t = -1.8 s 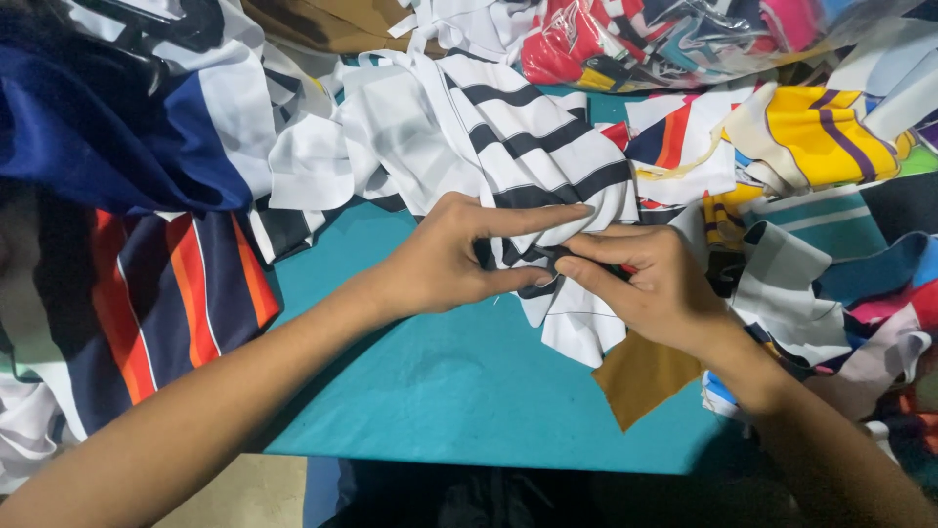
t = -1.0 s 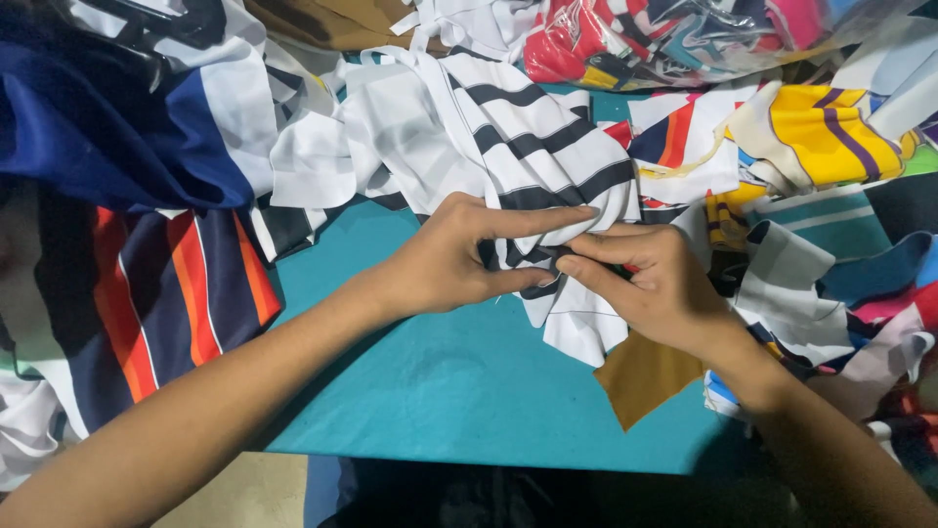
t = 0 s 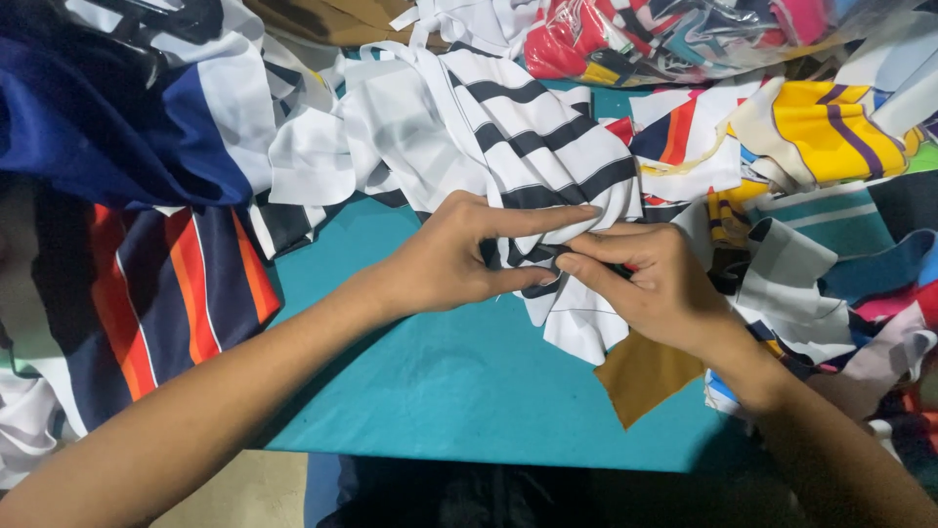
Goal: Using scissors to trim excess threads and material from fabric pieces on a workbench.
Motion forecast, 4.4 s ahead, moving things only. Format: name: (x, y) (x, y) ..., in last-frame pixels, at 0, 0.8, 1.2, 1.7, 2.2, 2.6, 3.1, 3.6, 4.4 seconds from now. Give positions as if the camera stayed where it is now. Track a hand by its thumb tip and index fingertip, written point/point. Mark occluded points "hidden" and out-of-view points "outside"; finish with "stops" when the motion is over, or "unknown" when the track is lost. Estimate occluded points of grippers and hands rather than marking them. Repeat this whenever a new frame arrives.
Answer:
red and green thread snips: (595, 263) (601, 242) (612, 240) (612, 244) (613, 242) (614, 237) (602, 247) (597, 260) (606, 248)
left hand: (556, 278)/(594, 214) (538, 241)/(573, 169) (555, 254)/(577, 165) (552, 234)/(572, 222) (534, 229)/(558, 201) (535, 229)/(560, 196) (515, 227)/(552, 217) (534, 213)/(555, 187) (543, 245)/(568, 191)
right hand: (569, 258)/(558, 261) (577, 242)/(561, 221) (558, 261)/(565, 231) (579, 241)/(578, 238) (593, 240)/(582, 223) (584, 253)/(588, 208) (564, 258)/(581, 198) (567, 277)/(576, 211) (580, 252)/(572, 230)

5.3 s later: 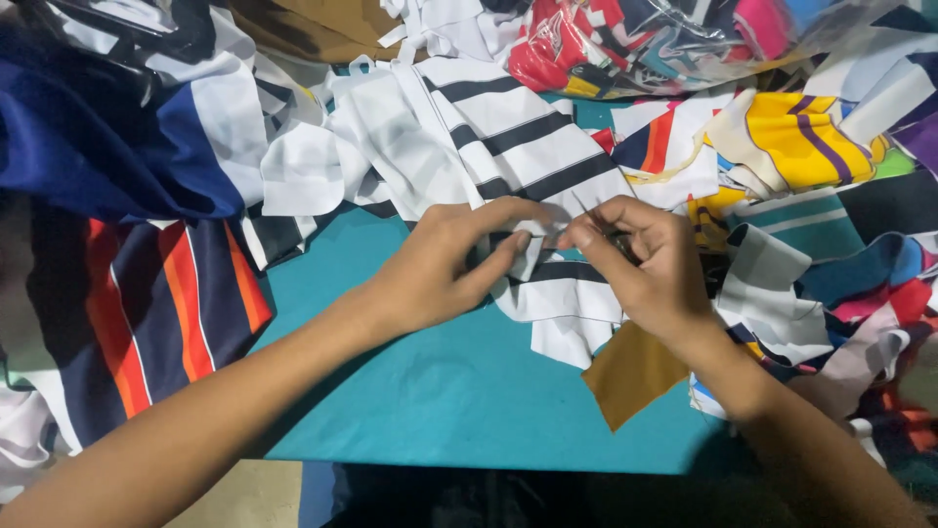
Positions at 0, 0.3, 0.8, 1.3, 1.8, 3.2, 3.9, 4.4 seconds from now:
red and green thread snips: (608, 235) (597, 236) (594, 263) (589, 261) (604, 251) (591, 279) stops
left hand: (523, 240)/(540, 221) (516, 258)/(550, 180) (515, 214)/(492, 191) (549, 249)/(554, 215) (531, 242)/(546, 182) (531, 284)/(566, 234) (526, 289)/(562, 243) (526, 288)/(563, 246)
right hand: (571, 229)/(568, 230) (561, 236)/(571, 226) (560, 263)/(568, 274) (550, 264)/(552, 272) (590, 250)/(573, 244) (567, 280)/(569, 289) stops

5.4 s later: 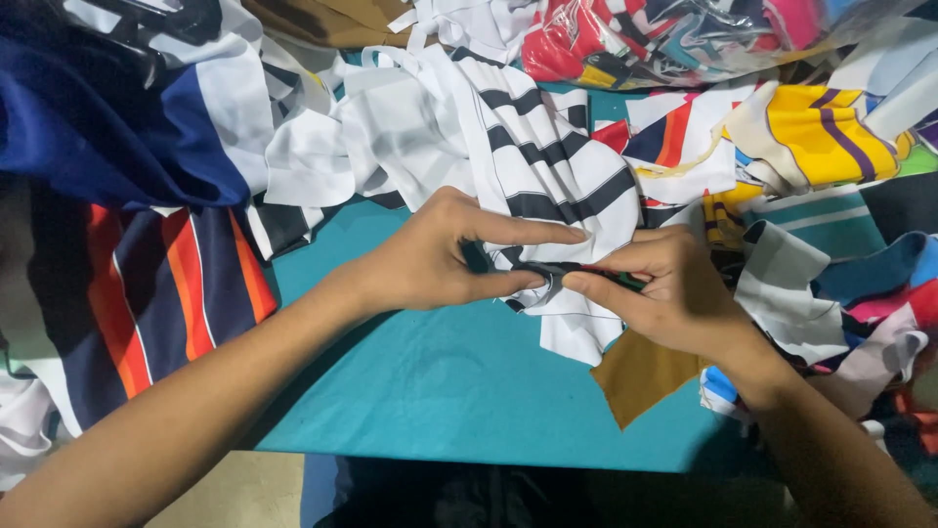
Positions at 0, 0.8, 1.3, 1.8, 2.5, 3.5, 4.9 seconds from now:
red and green thread snips: (604, 274) (603, 275) (602, 275) (600, 277) (602, 275) (603, 273) (612, 250)
left hand: (540, 286)/(580, 241) (543, 287)/(580, 242) (554, 282)/(591, 239) (555, 278)/(593, 234) (554, 276)/(591, 232) (553, 274)/(590, 232) (544, 249)/(548, 197)
right hand: (574, 277)/(585, 291) (575, 277)/(582, 289) (572, 278)/(581, 292) (570, 280)/(582, 295) (567, 277)/(571, 285) (569, 277)/(572, 279) (586, 245)/(585, 261)

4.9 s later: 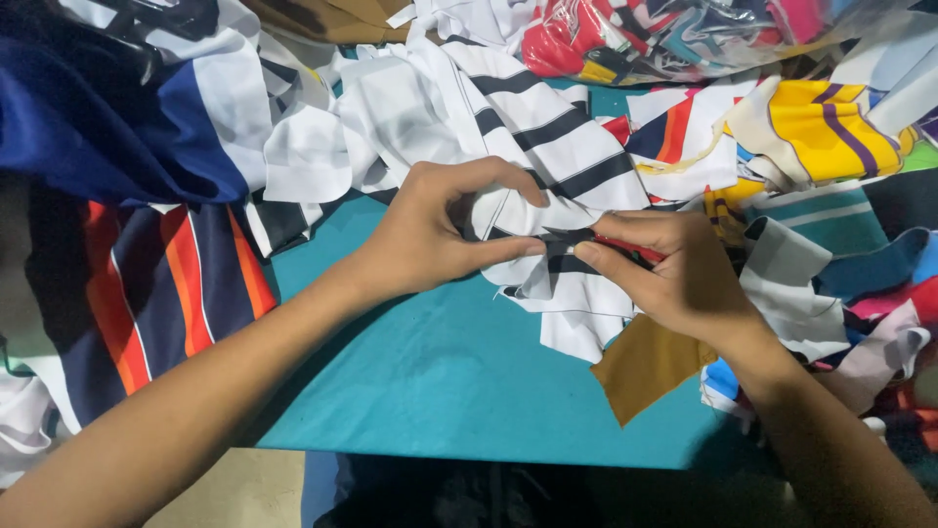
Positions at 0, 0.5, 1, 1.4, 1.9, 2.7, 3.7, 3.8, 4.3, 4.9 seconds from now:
red and green thread snips: (613, 246) (612, 234) (613, 244) (619, 248) (617, 256) (610, 262) (607, 265) (608, 264) (607, 260) (610, 255)
left hand: (544, 245)/(549, 193) (533, 232)/(551, 214) (530, 231)/(558, 203) (532, 242)/(569, 220) (539, 242)/(568, 217) (542, 265)/(575, 242) (539, 265)/(573, 241) (541, 264)/(575, 241) (538, 261)/(572, 235) (533, 244)/(579, 218)
right hand: (586, 241)/(585, 258) (591, 230)/(584, 231) (580, 248)/(572, 227) (585, 245)/(575, 225) (575, 252)/(573, 237) (571, 263)/(571, 261) (572, 264)/(574, 258) (573, 264)/(573, 261) (571, 260)/(567, 261) (574, 250)/(570, 246)

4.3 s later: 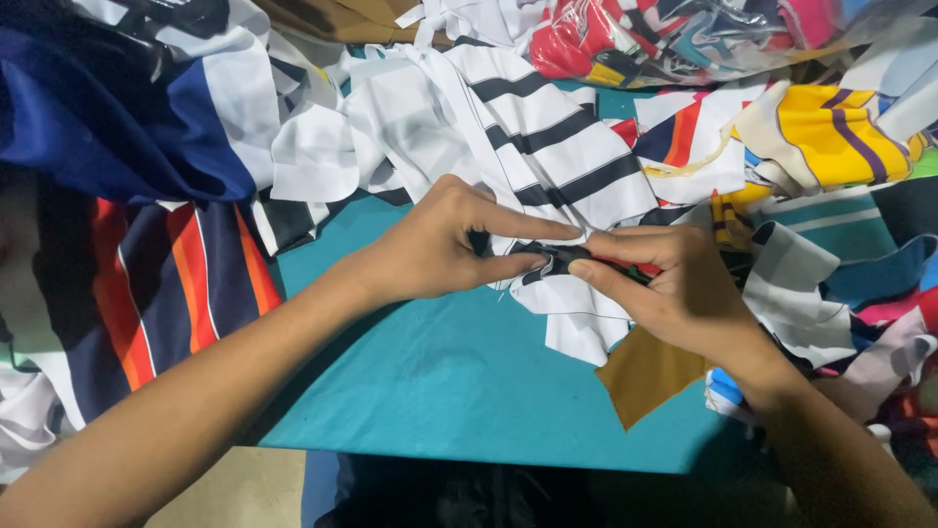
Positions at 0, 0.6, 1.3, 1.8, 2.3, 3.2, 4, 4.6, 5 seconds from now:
red and green thread snips: (613, 264) (616, 258) (620, 244) (598, 257) (606, 264) (617, 250) (618, 262) stops
left hand: (544, 263)/(579, 238) (540, 247)/(587, 222) (531, 221)/(557, 179) (549, 226)/(568, 176) (546, 231)/(569, 222) (544, 245)/(568, 211) (548, 260)/(578, 228) stops
right hand: (576, 263)/(573, 264) (580, 254)/(576, 249) (590, 245)/(588, 230) (550, 272)/(561, 240) (567, 263)/(579, 275) (589, 241)/(571, 227) (589, 249)/(565, 249) stops

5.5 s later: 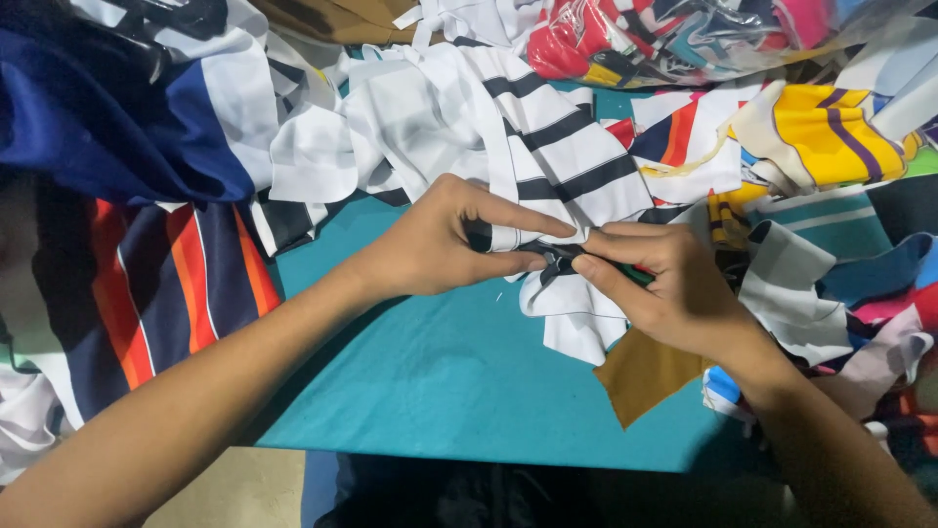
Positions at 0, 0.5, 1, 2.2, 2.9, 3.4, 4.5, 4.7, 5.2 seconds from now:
left hand: (555, 260)/(583, 228) (554, 265)/(582, 231) (555, 265)/(587, 227) (553, 271)/(586, 226) (553, 280)/(584, 230) (556, 280)/(588, 230) (554, 286)/(585, 233) (553, 288)/(585, 236) (562, 284)/(593, 230)
right hand: (584, 253)/(560, 252) (584, 253)/(564, 265) (583, 251)/(573, 278) (583, 254)/(568, 274) (579, 257)/(567, 266) (580, 260)/(573, 274) stops

